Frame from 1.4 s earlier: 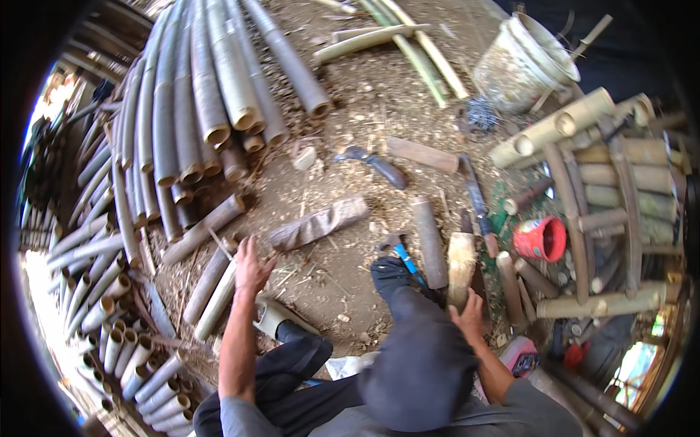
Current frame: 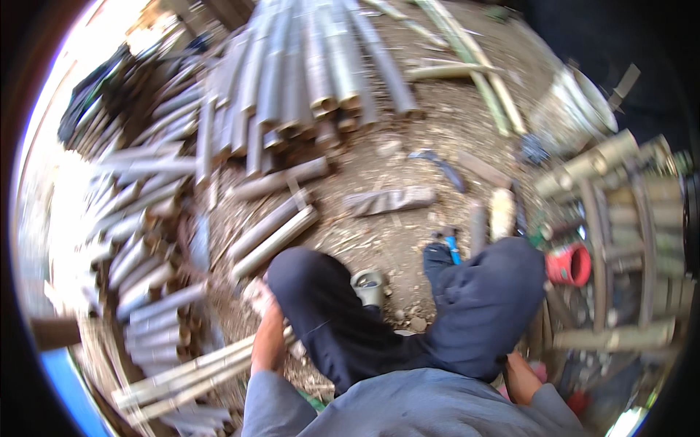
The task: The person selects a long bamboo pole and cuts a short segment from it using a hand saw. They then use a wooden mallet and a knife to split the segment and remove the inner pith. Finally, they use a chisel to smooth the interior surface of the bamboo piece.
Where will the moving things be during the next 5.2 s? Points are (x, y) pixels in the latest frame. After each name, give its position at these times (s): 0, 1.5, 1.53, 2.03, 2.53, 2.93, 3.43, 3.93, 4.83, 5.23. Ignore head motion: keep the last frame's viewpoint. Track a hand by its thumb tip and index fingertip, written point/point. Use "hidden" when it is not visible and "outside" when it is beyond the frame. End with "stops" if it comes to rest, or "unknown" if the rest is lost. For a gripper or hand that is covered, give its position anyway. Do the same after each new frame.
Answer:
long knife with wooden handle: (520, 213) (520, 213) (520, 213) (590, 287) (596, 298) hidden hidden hidden hidden hidden
long pale bamboo pole with green patches: (202, 388) (202, 388) (202, 388) (202, 388) (202, 388) (202, 388) (199, 396) (214, 413) (203, 429) (203, 429)
thin pale bamboo pole: (197, 377) (197, 377) (197, 377) (197, 377) (197, 377) (197, 377) (188, 386) (204, 407) (191, 413) (191, 413)
thin pale greenish bamboo pole: (191, 366) (191, 366) (191, 366) (191, 366) (191, 366) (191, 366) (191, 366) (191, 366) (191, 366) (192, 385)
left hand: (284, 285)/(276, 267) (316, 240)/(308, 217) (317, 239)/(310, 218) (329, 231)/(324, 212) (241, 242)/(238, 232) (300, 319)/(290, 316) (252, 347)/(262, 340) (263, 376)/(275, 383) (248, 348)/(249, 358) (248, 353)/(250, 347)
right hand: (489, 301)/(500, 287) (508, 262)/(519, 244) (509, 263)/(520, 244) (586, 306)/(594, 297) (590, 306)/(599, 303) (518, 285)/(528, 277) (498, 212)/(509, 195) unknown

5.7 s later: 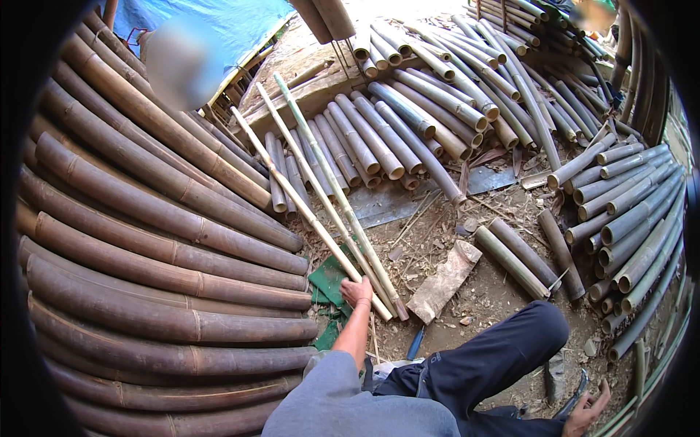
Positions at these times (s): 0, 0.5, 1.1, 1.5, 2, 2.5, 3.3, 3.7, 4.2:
long pale bamboo pole with green patches: (306, 213) (292, 212) (342, 204) (407, 198) (421, 234) (573, 277) (673, 213) (621, 234) (562, 251)
left hand: (370, 277)/(352, 279) (366, 277)/(357, 275) (413, 250)/(413, 256) (517, 260)/(514, 275) (374, 204)/(389, 203) (499, 221)/(511, 229) (612, 23)/(622, 45) unknown
right hand: (589, 386)/(606, 378) (586, 394)/(600, 380) (590, 382)/(606, 365) (536, 301)/(544, 278) (586, 339)/(593, 336) (612, 354)/(623, 335) (610, 377)/(636, 359) unknown

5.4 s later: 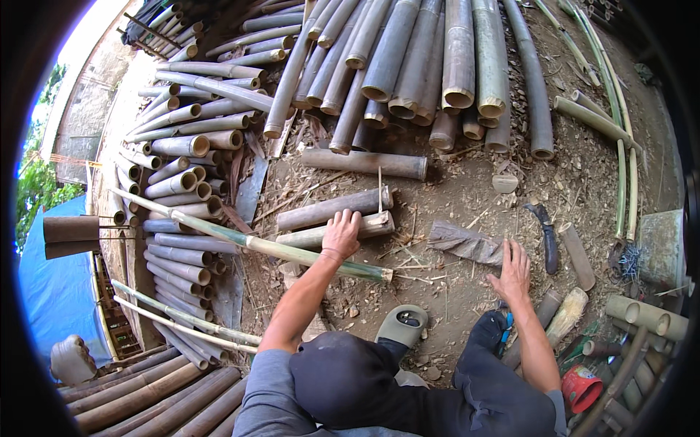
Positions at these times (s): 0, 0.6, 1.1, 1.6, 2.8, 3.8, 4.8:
short gray-brown bamboo segment: (334, 209) (329, 215) (393, 243) (428, 270) (470, 304) (470, 302) (459, 295)
short pale green bamboo segment: (335, 233) (352, 229) stops
weathered wooden block: (468, 244) (497, 233) (501, 232) (489, 253) stops
curved knife with dark handle: (548, 234) (548, 234) (548, 234) (548, 234) (565, 262) (521, 286) (531, 231)
left hand: (354, 240)/(355, 216) (334, 222)/(334, 197) (387, 203)/(424, 219) (478, 264)/(459, 248) (454, 272)/(491, 264) (469, 256)/(504, 264) (477, 302)/(459, 289)
right hand: (490, 274)/(502, 240) (499, 271)/(525, 252) (497, 270)/(522, 245) (492, 277)/(507, 243) (559, 268)/(558, 252) (516, 289)/(513, 275) (539, 256)/(554, 239)

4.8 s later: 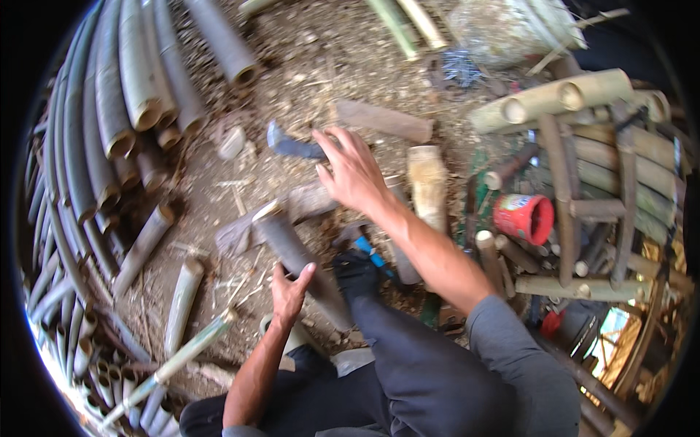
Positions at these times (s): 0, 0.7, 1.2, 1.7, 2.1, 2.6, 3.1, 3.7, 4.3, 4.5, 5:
long knife with wooden handle: hidden hidden (413, 176) (416, 164) (423, 191) (442, 199) (455, 185) (444, 196) (449, 190) (438, 184) (440, 189)
long pale bamboo pole with green patches: (159, 375) (159, 375) (156, 370) (166, 386) (168, 325) (183, 305) (219, 286) (225, 276) (207, 285) (199, 288) (187, 297)
left hand: (315, 264)/(298, 261) (324, 246)/(301, 248) (214, 333)/(207, 319) (264, 331)/(253, 314) (257, 267)/(250, 254) (184, 305)/(168, 285) (220, 296)/(215, 274) (231, 287)/(216, 271) (243, 280)/(220, 270) (250, 275)/(226, 269) (255, 274)/(236, 265)
right hand: (337, 164)/(336, 134) (489, 244)/(497, 232) (428, 208)/(425, 212) (435, 204)/(431, 209) (431, 219)/(427, 219) (447, 226)/(442, 223) (456, 219)/(450, 220) (446, 225)/(441, 223) stops

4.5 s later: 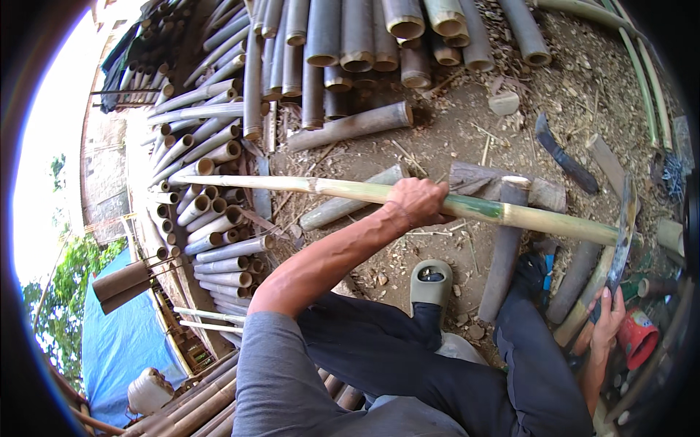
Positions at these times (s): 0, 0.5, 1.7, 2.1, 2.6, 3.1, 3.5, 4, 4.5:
long knife with wooden handle: (621, 253) (618, 259) (589, 258) (573, 260) (575, 248) (609, 269) (588, 286) (577, 293) (574, 285)
long pale bamboo pole with green patches: (405, 198) (386, 198) (454, 206) stops
right hand: (607, 290)/(602, 289) (607, 289)/(602, 291) (595, 291)/(598, 272) (587, 273)/(589, 258) (587, 262)/(588, 245) (619, 283)/(622, 265) (602, 306)/(607, 290) (591, 313)/(595, 294) (591, 306)/(594, 286)

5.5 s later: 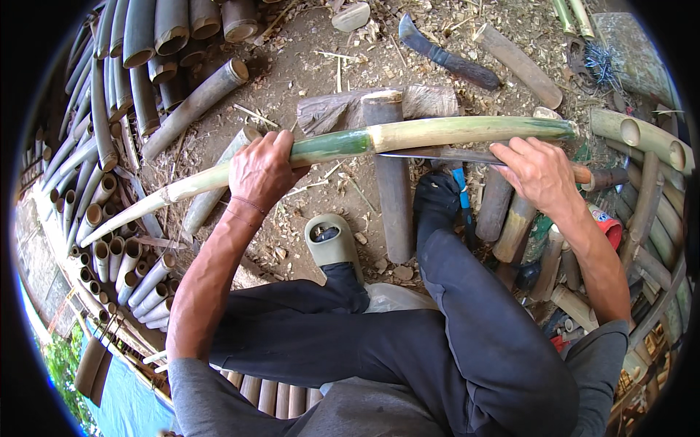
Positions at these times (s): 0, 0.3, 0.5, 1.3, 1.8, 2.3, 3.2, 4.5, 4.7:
long knife with wooden handle: (481, 158) (502, 159) (539, 166) (463, 127) (420, 126) (421, 128) (423, 129) stops
long pale bamboo pole with green patches: (312, 150) (312, 149) (306, 145) (242, 77) stops
left hand: (305, 162)/(286, 149) (306, 161)/(288, 148) (295, 155)/(279, 142) (417, 173)/(374, 163) (419, 171)/(377, 166) (418, 184)/(372, 175) (406, 192)/(376, 174) (409, 190)/(377, 166) (410, 192)/(372, 168)
right hand: (505, 169)/(499, 148) (523, 170)/(521, 152) (562, 182)/(560, 163) (472, 141)/(473, 132) (438, 132)/(453, 127) (439, 134)/(453, 128) (445, 137)/(457, 131) stops

